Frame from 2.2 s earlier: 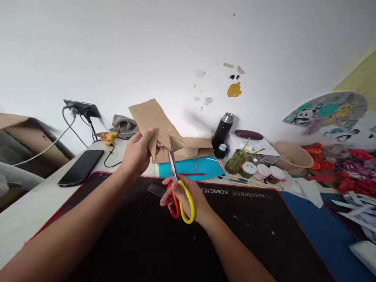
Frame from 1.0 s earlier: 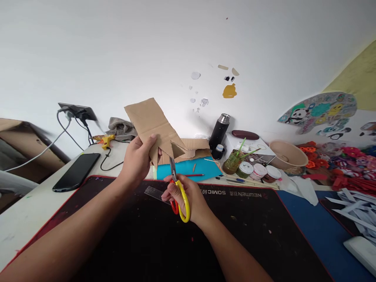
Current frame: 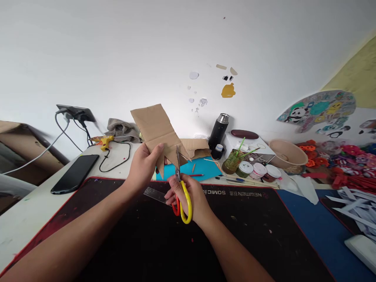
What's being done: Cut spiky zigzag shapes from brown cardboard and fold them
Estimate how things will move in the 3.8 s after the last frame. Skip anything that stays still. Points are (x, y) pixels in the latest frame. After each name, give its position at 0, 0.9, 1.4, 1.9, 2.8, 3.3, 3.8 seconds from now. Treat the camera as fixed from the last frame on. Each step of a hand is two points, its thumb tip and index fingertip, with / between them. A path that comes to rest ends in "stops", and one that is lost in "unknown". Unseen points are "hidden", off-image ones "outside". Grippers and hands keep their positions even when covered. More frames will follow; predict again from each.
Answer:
spiky brown cardboard piece: (158, 134) (160, 139) (161, 140) (162, 140) (155, 132) (151, 128) (164, 138)
red and yellow scissors: (181, 192) (183, 190) (183, 192) (182, 192) (169, 202) (158, 208) (158, 209)
right hand: (168, 175)/(167, 183) (170, 176)/(174, 189) (172, 178)/(172, 189) (170, 178)/(174, 189) (154, 204)/(162, 199) (162, 215)/(157, 202) (177, 171)/(174, 175)

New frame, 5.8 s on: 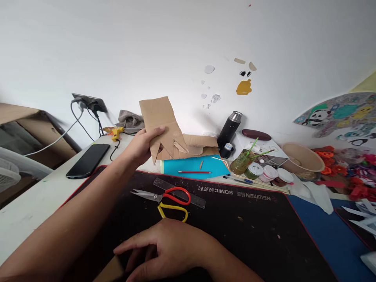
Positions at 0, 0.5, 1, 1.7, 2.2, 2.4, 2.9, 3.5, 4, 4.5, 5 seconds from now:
spiky brown cardboard piece: (161, 126) (171, 133) (178, 136) (165, 127) (176, 138) (174, 138) (166, 132) (175, 141) (169, 151) (170, 181) (193, 145)
left hand: (167, 129)/(163, 128) (178, 136)/(174, 138) (183, 141)/(182, 146) (170, 130)/(169, 132) (181, 140)/(180, 145) (175, 134)/(175, 141) (167, 129)/(167, 131) (178, 138)/(176, 146) (173, 144)/(172, 150) (175, 178)/(164, 179) (184, 170)/(193, 161)
right hand: outside/(112, 253) (186, 166)/(179, 170) (189, 165)/(184, 175) (195, 161)/(188, 172) (188, 164)/(185, 176) (186, 166)/(183, 176) (181, 171)/(177, 178) (183, 168)/(181, 177) (190, 164)/(182, 172) (201, 158)/(199, 167) (207, 157)/(207, 159)

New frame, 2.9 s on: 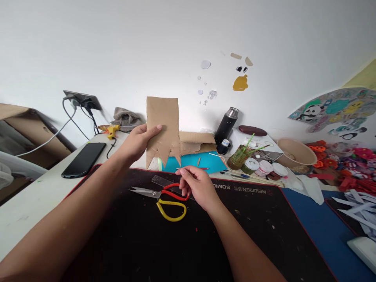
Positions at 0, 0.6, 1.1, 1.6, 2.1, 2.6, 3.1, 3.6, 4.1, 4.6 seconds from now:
spiky brown cardboard piece: (163, 129) (173, 138) (167, 148) (168, 178) (190, 142) (162, 131) (160, 128) (156, 122) (166, 133) (171, 135)
red and yellow scissors: (163, 198) (163, 198) (163, 198) (163, 198) (163, 198) (164, 198) (162, 198) (167, 179) (180, 168) (181, 182)
left hand: (164, 126)/(165, 128) (176, 135)/(174, 143) (170, 141)/(169, 148) (173, 175)/(163, 176) (182, 167)/(191, 158) (167, 131)/(165, 127) (163, 128)/(162, 125) (157, 122)/(157, 119) (169, 131)/(169, 129) (177, 136)/(177, 134)
right hand: (179, 167)/(175, 175) (181, 165)/(179, 174) (188, 161)/(180, 169) (198, 155)/(197, 164) (205, 153)/(205, 155) (166, 190)/(169, 189) (169, 204)/(167, 195) (170, 183)/(177, 183) (184, 164)/(185, 164) (181, 168)/(174, 173)

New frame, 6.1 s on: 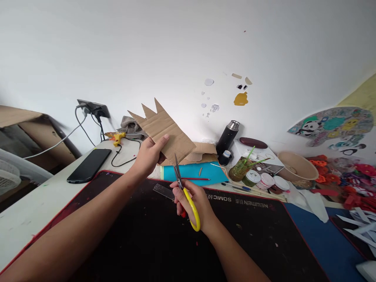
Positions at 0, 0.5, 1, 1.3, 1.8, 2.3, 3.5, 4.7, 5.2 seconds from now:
left hand: (171, 135)/(166, 143) (173, 136)/(167, 143) (172, 135)/(167, 142) (172, 135)/(167, 142) (173, 136)/(167, 143) (173, 135)/(168, 143) (165, 130)/(160, 140) stops
right hand: (172, 187)/(170, 189) (172, 186)/(171, 190) (172, 186)/(170, 191) (172, 186)/(171, 190) (173, 186)/(171, 191) (173, 186)/(171, 191) (173, 187)/(174, 193) (177, 189)/(176, 194) (171, 188)/(172, 191)

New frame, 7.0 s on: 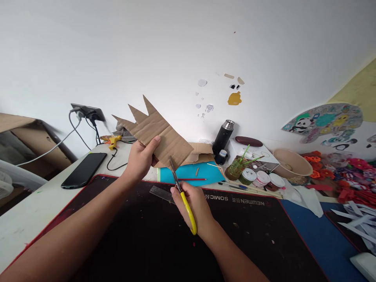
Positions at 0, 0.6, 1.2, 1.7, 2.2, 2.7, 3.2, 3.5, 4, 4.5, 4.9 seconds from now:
spiky brown cardboard piece: (159, 135) (159, 135) (160, 133) (162, 136) (163, 136) (164, 137) (163, 136) (164, 136) stops
left hand: (160, 136)/(157, 146) (160, 136)/(156, 147) (161, 136)/(156, 143) (163, 138)/(157, 147) (165, 139)/(160, 146) (165, 140)/(160, 147) stops
right hand: (171, 188)/(179, 199) (167, 189)/(171, 197) (157, 202)/(165, 194) (164, 192)/(168, 198) (169, 189)/(177, 202) (167, 191)/(171, 202) (159, 197)/(167, 200) (156, 203)/(166, 197) (161, 193)/(168, 198) (169, 191)/(176, 203) (167, 191)/(171, 202)

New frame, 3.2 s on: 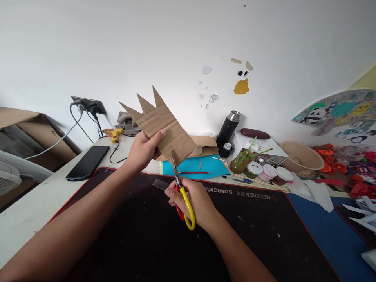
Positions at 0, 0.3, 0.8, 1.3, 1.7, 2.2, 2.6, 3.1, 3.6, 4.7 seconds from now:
spiky brown cardboard piece: (164, 128) (166, 128) (167, 130) (167, 130) (167, 130) (167, 129) (168, 131) (169, 132) stops
left hand: (167, 131)/(161, 139) (168, 131)/(161, 140) (168, 133)/(162, 141) (168, 133)/(162, 141) (168, 133)/(162, 142) (168, 133)/(161, 143) (170, 134)/(163, 146) (172, 135)/(164, 146) (171, 136)/(165, 149) (171, 136)/(165, 145)
right hand: (162, 190)/(170, 193) (159, 196)/(169, 190) (164, 186)/(171, 191) (172, 184)/(179, 196) (170, 184)/(174, 194) (161, 193)/(169, 189) (162, 193)/(169, 189) (160, 195)/(168, 186) (162, 193)/(168, 186) (167, 183)/(171, 185)

